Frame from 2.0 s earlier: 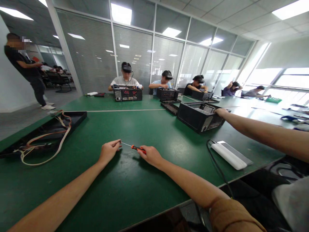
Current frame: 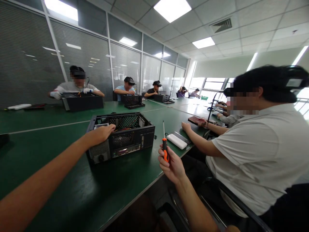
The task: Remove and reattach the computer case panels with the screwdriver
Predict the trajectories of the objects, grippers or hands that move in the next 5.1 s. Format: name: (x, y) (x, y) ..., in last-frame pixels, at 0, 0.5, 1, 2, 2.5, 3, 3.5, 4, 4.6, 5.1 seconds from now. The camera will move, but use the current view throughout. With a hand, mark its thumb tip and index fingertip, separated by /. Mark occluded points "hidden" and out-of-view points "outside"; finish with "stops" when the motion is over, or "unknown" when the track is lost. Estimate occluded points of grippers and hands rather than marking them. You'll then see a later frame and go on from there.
orange and black screwdriver: (165, 144) (148, 131) (110, 133) (100, 143) (129, 145) (82, 195) (123, 135) (112, 128) (105, 131) (103, 132)
open black computer case: (121, 137) (64, 164) (65, 163) (18, 169) (11, 168) (16, 163) (9, 164) stops
black perforated case front panel: (101, 122) (101, 122) (101, 122) (116, 133) (116, 142) (77, 181) (95, 179) (107, 170) stops
left hand: (114, 132)/(116, 132) (19, 139)/(14, 142) (15, 184)/(12, 178) outside outside outside (93, 153)/(94, 152) (105, 144)/(106, 145) stops
right hand: (168, 147)/(162, 147) (143, 135)/(145, 137) (112, 137)/(109, 132) (100, 146)/(103, 147) (131, 150)/(134, 149) (85, 204)/(88, 203) (126, 139)/(126, 137) (113, 127)/(113, 124) (104, 132)/(102, 128) (100, 133)/(100, 130)

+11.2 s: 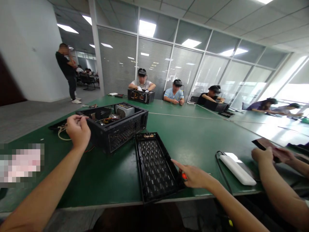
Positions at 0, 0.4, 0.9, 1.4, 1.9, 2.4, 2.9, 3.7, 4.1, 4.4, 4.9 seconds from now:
orange and black screwdriver: (183, 175) (167, 173) (163, 152) (142, 134) (139, 124) (140, 121) (158, 139) (166, 150) stops
open black computer case: (115, 125) (124, 121) (141, 116) (141, 109) (141, 103) (141, 102) (149, 103) stops
black perforated case front panel: (156, 165) (144, 157) (149, 135) (144, 124) (144, 116) stops
left hand: (85, 121)/(83, 116) (98, 120)/(97, 119) (128, 121)/(128, 121) (121, 128)/(120, 128) (123, 128)/(122, 128) (123, 127)/(123, 128) (124, 127)/(123, 127) (126, 131)/(125, 130) (129, 132)/(126, 131) stops
right hand: (187, 181)/(174, 162) (157, 187)/(156, 174) (141, 151)/(149, 148) (128, 129)/(134, 128) (129, 120)/(134, 119) (131, 117)/(135, 115) (144, 142)/(145, 139) (157, 152)/(157, 150) stops

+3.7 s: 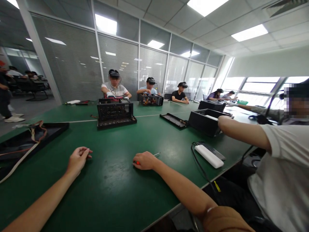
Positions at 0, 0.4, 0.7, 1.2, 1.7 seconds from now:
orange and black screwdriver: (145, 160) (144, 161) (145, 161) (145, 161) (140, 154)
left hand: (90, 150)/(88, 149) (93, 151)/(91, 150) (94, 151)/(92, 151) (95, 151)/(93, 151) (100, 153)/(100, 151)
right hand: (135, 165)/(135, 163) (134, 166)/(134, 164) (134, 167)/(134, 164) (134, 166)/(134, 164) (136, 159)/(131, 157)

